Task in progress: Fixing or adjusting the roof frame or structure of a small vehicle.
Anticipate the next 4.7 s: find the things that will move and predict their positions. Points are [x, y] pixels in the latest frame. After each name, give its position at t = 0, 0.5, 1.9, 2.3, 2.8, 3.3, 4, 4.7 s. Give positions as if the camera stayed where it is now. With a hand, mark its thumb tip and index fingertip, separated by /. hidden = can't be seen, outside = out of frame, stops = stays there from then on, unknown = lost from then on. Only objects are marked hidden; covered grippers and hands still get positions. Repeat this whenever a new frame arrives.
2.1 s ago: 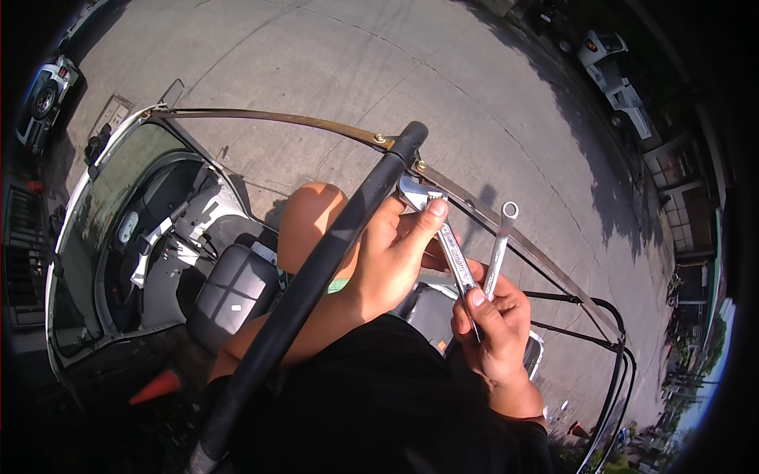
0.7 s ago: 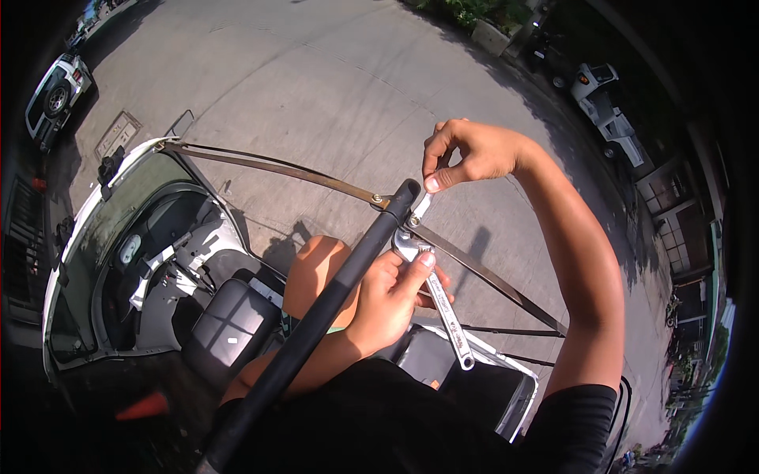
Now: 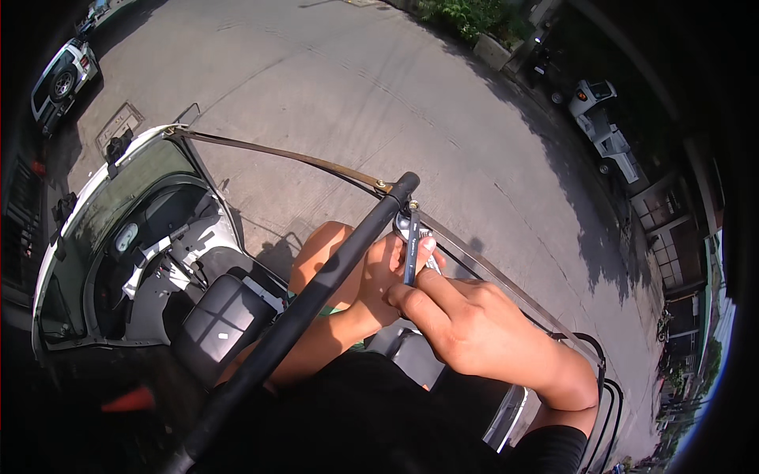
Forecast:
silver adjustable wrench: [432, 265] [439, 276] [442, 274] [443, 273] [442, 272] [445, 271] [395, 220] [425, 274]
offset box-end wrench: [412, 257] [390, 161] [433, 161] [467, 194] [462, 205] [464, 212] [436, 243] [477, 256]
left hand: [433, 246]/[431, 253] [433, 241]/[438, 252] [434, 237]/[439, 248] [435, 234]/[438, 244] [433, 231]/[438, 241] [436, 229]/[440, 237] [417, 231]/[426, 242] [416, 231]/[416, 231]
right hand: [428, 318]/[407, 290] [358, 137]/[372, 141] [417, 132]/[429, 142] [477, 178]/[491, 195] [476, 207]/[475, 208] [476, 219]/[487, 226] [429, 279]/[441, 272] [502, 262]/[504, 263]

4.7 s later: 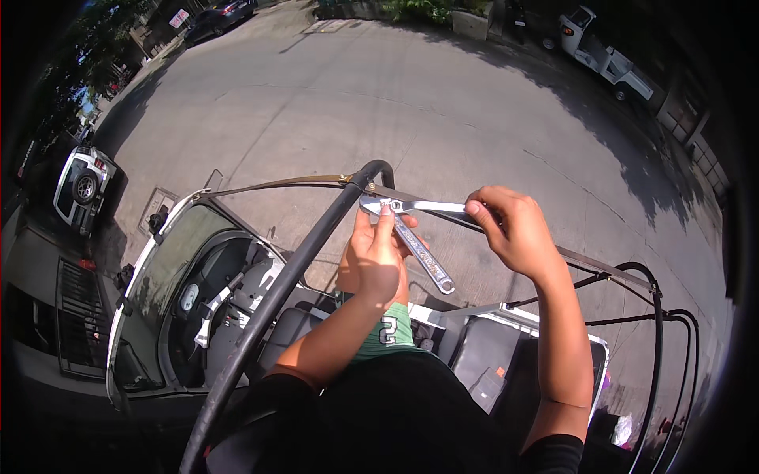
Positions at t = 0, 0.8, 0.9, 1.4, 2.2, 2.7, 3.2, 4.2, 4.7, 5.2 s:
silver adjustable wrench: [412, 241] [421, 240] [423, 236] [421, 225] [448, 311] [604, 322] [620, 324] [614, 325] [614, 327] [619, 334]
offset box-end wrench: [451, 209] [420, 165] [426, 167] [448, 256] [561, 309] [659, 432] [655, 429] [661, 426] [661, 432] [608, 433]
left hand: [387, 206]/[391, 206] [376, 178]/[400, 186] [377, 177]/[399, 185] [376, 171]/[388, 176] [461, 278]/[465, 275] [630, 305]/[626, 306] [643, 297]/[639, 305] [648, 297]/[640, 312] [649, 296]/[636, 316] [645, 306]/[641, 319]
right hand: [476, 205]/[484, 206] [425, 158]/[438, 160] [428, 159]/[445, 165] [447, 210]/[470, 222] [560, 324]/[557, 320] [648, 452]/[647, 451] [650, 447]/[647, 447] [662, 437]/[651, 445] [663, 437]/[651, 447] [642, 397]/[614, 405]

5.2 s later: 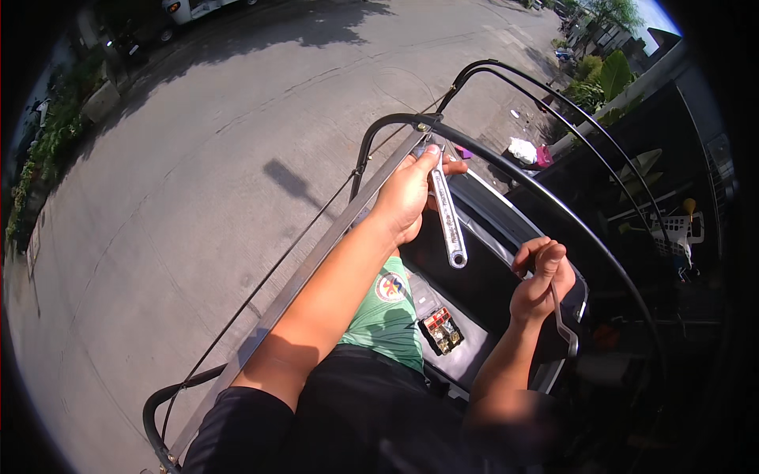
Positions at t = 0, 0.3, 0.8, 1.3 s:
offset box-end wrench: [555, 301] [525, 252] [525, 252] [530, 247]
right hand: [550, 240]/[526, 262] [455, 221]/[480, 252] [455, 219]/[480, 250] [460, 217]/[491, 246]

